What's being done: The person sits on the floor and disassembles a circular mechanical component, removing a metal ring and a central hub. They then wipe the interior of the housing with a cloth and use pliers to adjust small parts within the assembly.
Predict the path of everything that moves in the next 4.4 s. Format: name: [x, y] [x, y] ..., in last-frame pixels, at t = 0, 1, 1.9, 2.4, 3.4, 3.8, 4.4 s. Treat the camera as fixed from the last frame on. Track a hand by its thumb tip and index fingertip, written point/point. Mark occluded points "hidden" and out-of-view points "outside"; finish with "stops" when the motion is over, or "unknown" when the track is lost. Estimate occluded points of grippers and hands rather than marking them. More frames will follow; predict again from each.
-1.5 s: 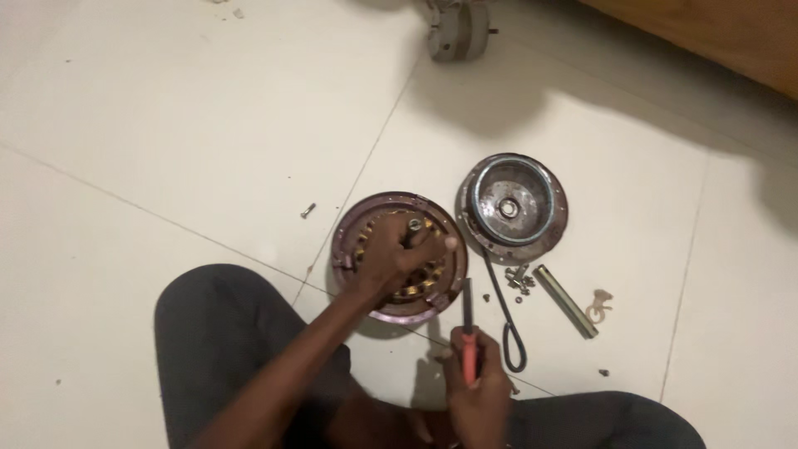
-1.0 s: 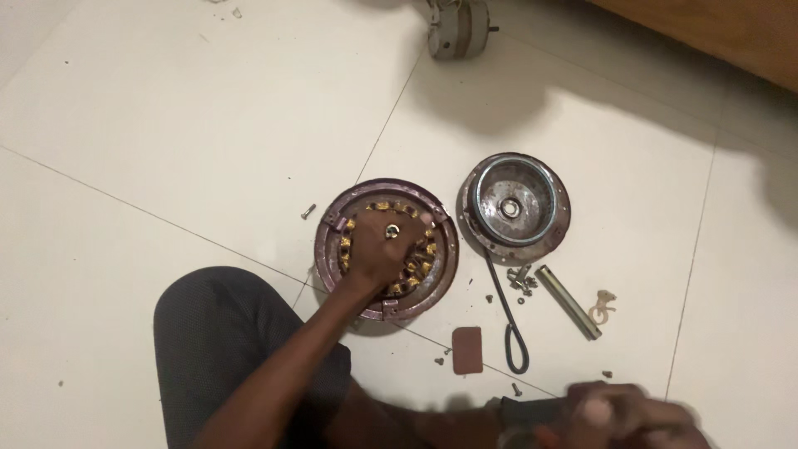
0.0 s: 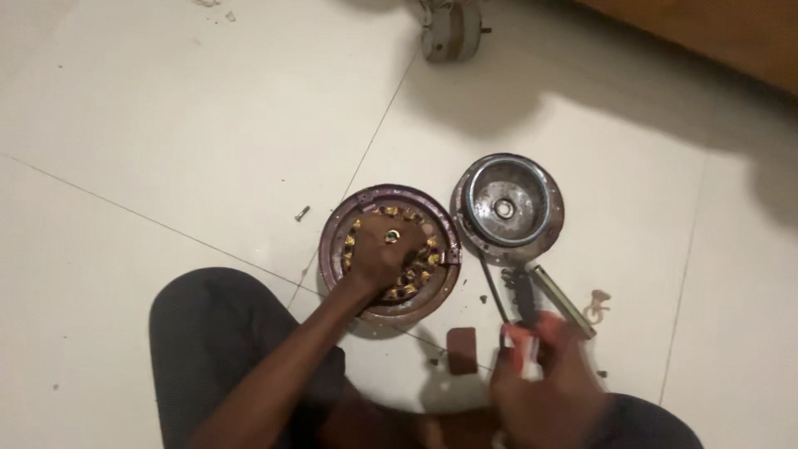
round maroon motor housing cover: [389, 256] [370, 257] [364, 258] [364, 258] [331, 233] [330, 235] [340, 262]
stator with copper windings: [390, 254] [377, 260] [376, 309] [421, 309] [419, 210] [401, 171] [409, 176]
red-handled pliers: [529, 327] [476, 314] [441, 295] stops
left hand: [425, 228]/[418, 252] [388, 222]/[385, 248] [337, 255]/[384, 259] [380, 275]/[412, 287] [295, 217]/[292, 215] [293, 212]/[288, 212] [309, 233]/[305, 231]
right hand: [508, 358]/[540, 331] [444, 326]/[451, 322] [396, 322]/[410, 303] [418, 312]/[429, 307] [419, 210]/[425, 204] [398, 175]/[405, 170] [432, 255]/[440, 242]

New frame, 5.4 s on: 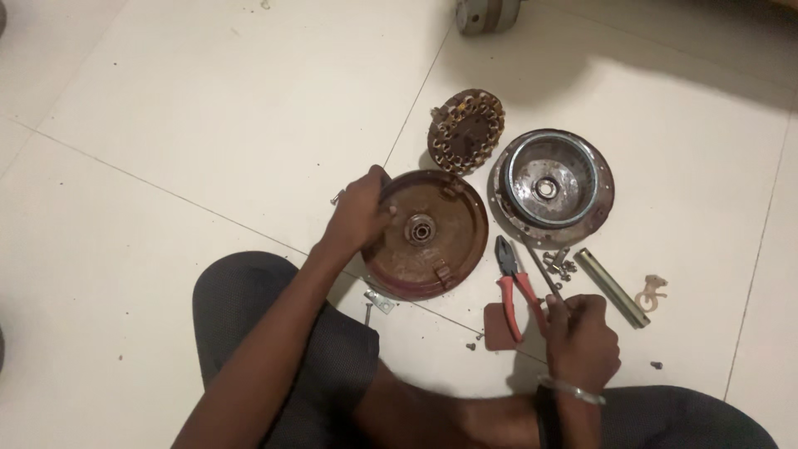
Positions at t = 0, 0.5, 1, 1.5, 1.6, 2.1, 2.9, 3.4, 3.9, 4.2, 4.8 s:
round maroon motor housing cover: [421, 232] [421, 234] [424, 234] [425, 230] [426, 232] [426, 225] [417, 215] [412, 230] [412, 229] [413, 227] [418, 233]
dark metal rod with loop handle: [557, 299] [462, 302] [460, 300] [460, 291] [460, 297] [456, 324] [575, 298] [586, 303] stops
reddish-brown sandpaper piece: [500, 327] [500, 327] [500, 327] [500, 327] [500, 327] [500, 327] [500, 327] [511, 319] [523, 310] [469, 281] hidden
left hand: [391, 209]/[381, 188] [391, 204]/[381, 185] [393, 203]/[389, 183] [394, 212]/[394, 184] [396, 212]/[395, 185] [385, 208]/[389, 180] [371, 197]/[363, 176] [374, 199]/[382, 172] [375, 201]/[385, 170] [385, 207]/[386, 171] [394, 213]/[393, 178]
right hand: [552, 295]/[573, 305] [463, 319]/[458, 283] [463, 320]/[453, 280] [455, 318]/[458, 283] [461, 317]/[464, 280] [459, 346]/[457, 313] [578, 316]/[578, 290] [482, 342]/[502, 332] [538, 326]/[538, 321] [482, 291]/[475, 280] [444, 282]/[437, 259]

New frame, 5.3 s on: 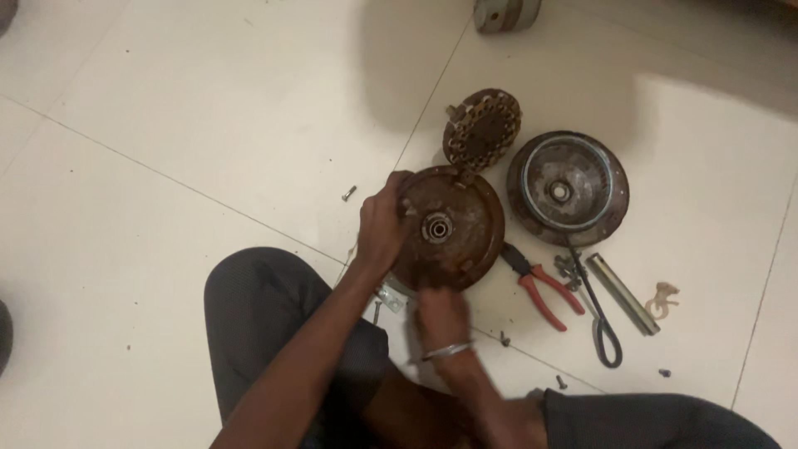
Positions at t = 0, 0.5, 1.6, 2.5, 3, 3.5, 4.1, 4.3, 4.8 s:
round maroon motor housing cover: [439, 229] [444, 233] [441, 236] [436, 230] [439, 231] [436, 234] [439, 242] [439, 244] [448, 243]
reddish-brown sandpaper piece: hidden hidden [434, 279] [423, 273] [450, 275] [433, 261] [459, 272] [420, 282] [456, 288]
left hand: [410, 211]/[409, 172] [418, 210]/[420, 177] [410, 217]/[414, 181] [409, 212]/[403, 180] [402, 215]/[402, 177] [404, 186]/[385, 193] [419, 207]/[400, 196] [420, 205]/[401, 198] [432, 204]/[415, 198]
right hand: [422, 308]/[423, 297] [420, 322]/[418, 307] [421, 303]/[411, 276] [419, 310]/[408, 258] [446, 302]/[432, 265] [446, 267]/[447, 262] [463, 290]/[451, 268] [427, 307]/[420, 275] [446, 317]/[439, 272]

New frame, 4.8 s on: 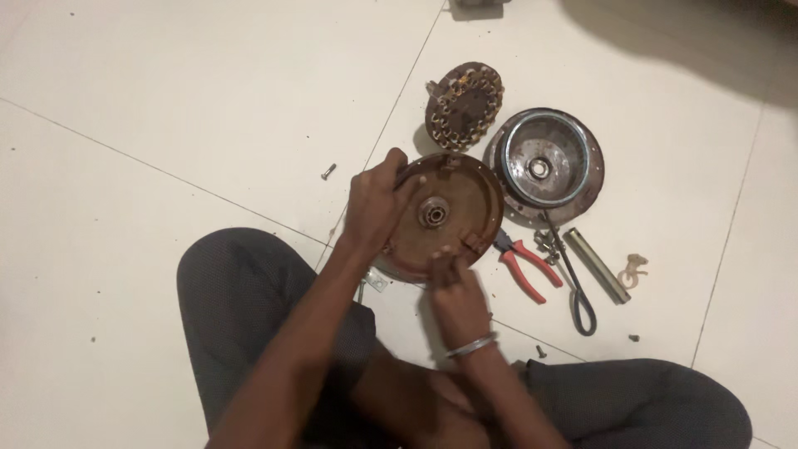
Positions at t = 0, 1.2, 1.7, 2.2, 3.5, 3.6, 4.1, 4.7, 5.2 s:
round maroon motor housing cover: [436, 216] [441, 208] [436, 208] [429, 208] [441, 217] [447, 218] stops
reddish-brown sandpaper piece: [444, 259] hidden hidden [416, 254] hidden hidden hidden hidden hidden
left hand: [421, 177]/[404, 171] [419, 171]/[401, 162] [416, 170]/[392, 166] [423, 176]/[401, 137] [428, 171]/[411, 167] [435, 170]/[416, 168] stops
right hand: [434, 289]/[428, 244] [438, 286]/[428, 261] [431, 284]/[411, 255] [422, 282]/[416, 259] [433, 286]/[435, 251] [430, 285]/[436, 250] [421, 304]/[421, 298] [429, 286]/[422, 259] [427, 290]/[427, 258]

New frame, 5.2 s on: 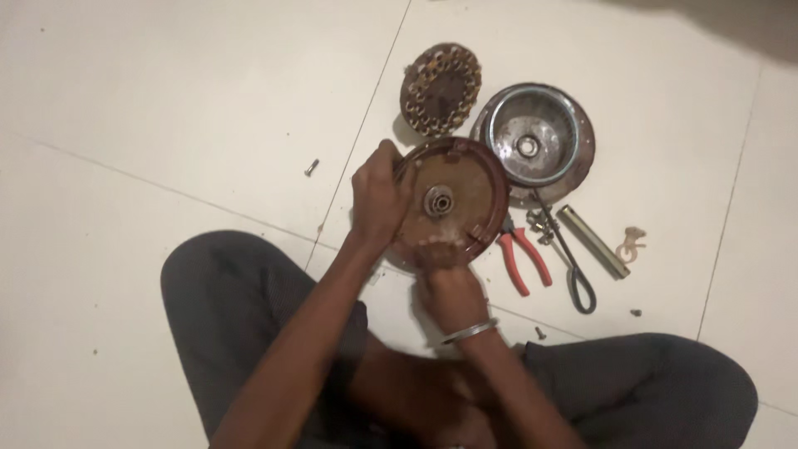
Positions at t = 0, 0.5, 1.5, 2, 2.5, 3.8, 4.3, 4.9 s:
round maroon motor housing cover: [441, 203] [444, 203] [439, 205] [434, 219] [437, 220] [440, 211] [452, 207] [443, 206]
reddish-brown sandpaper piece: hidden hidden [432, 250] [445, 248] [465, 232] hidden hidden [437, 256]
left hand: [415, 162]/[399, 165] [414, 164]/[398, 164] [404, 170]/[386, 168] [429, 176]/[413, 158] [430, 171]/[414, 158] [428, 166]/[413, 161] [431, 166]/[418, 159] [416, 167]/[404, 166]
right hand: [425, 279]/[422, 247] [434, 285]/[427, 233] [430, 277]/[412, 246] [464, 270]/[453, 255] [469, 255]/[465, 226] [421, 269]/[414, 232] [420, 263]/[421, 242] [411, 280]/[405, 240]

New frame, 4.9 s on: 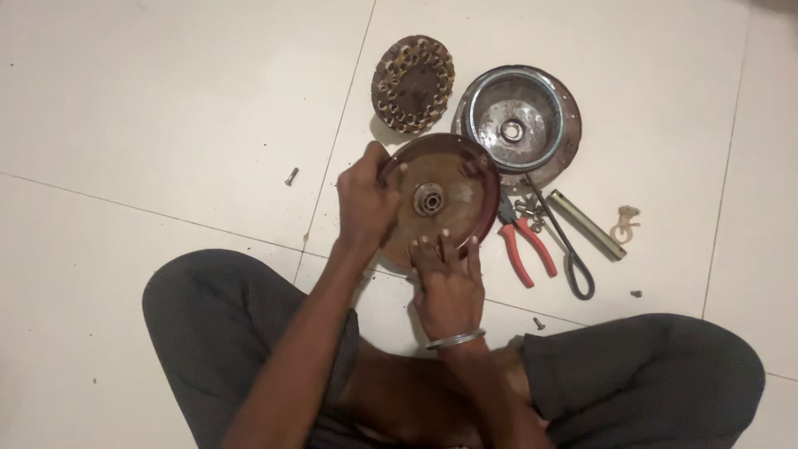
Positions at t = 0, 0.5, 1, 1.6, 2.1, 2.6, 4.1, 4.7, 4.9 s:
round maroon motor housing cover: [431, 202] [431, 201] [434, 202] [436, 202] [441, 201] [450, 205] [443, 200] stops
reddish-brown sandpaper piece: [430, 253] [442, 253] [404, 259] hidden hidden hidden hidden hidden hidden
left hand: [399, 166]/[387, 166] [399, 165]/[383, 167] [401, 166]/[385, 171] [401, 167]/[387, 173] [407, 165]/[392, 174] [434, 177]/[414, 140] [429, 163]/[410, 153] [422, 163]/[404, 161] [420, 167]/[407, 162]
right hand: [407, 281]/[395, 241] [457, 262]/[447, 241] [399, 269]/[395, 255] [419, 288]/[405, 263] [427, 280]/[410, 249] [430, 286]/[411, 267] [416, 290]/[408, 265] [422, 280]/[413, 261] [451, 268]/[447, 257]

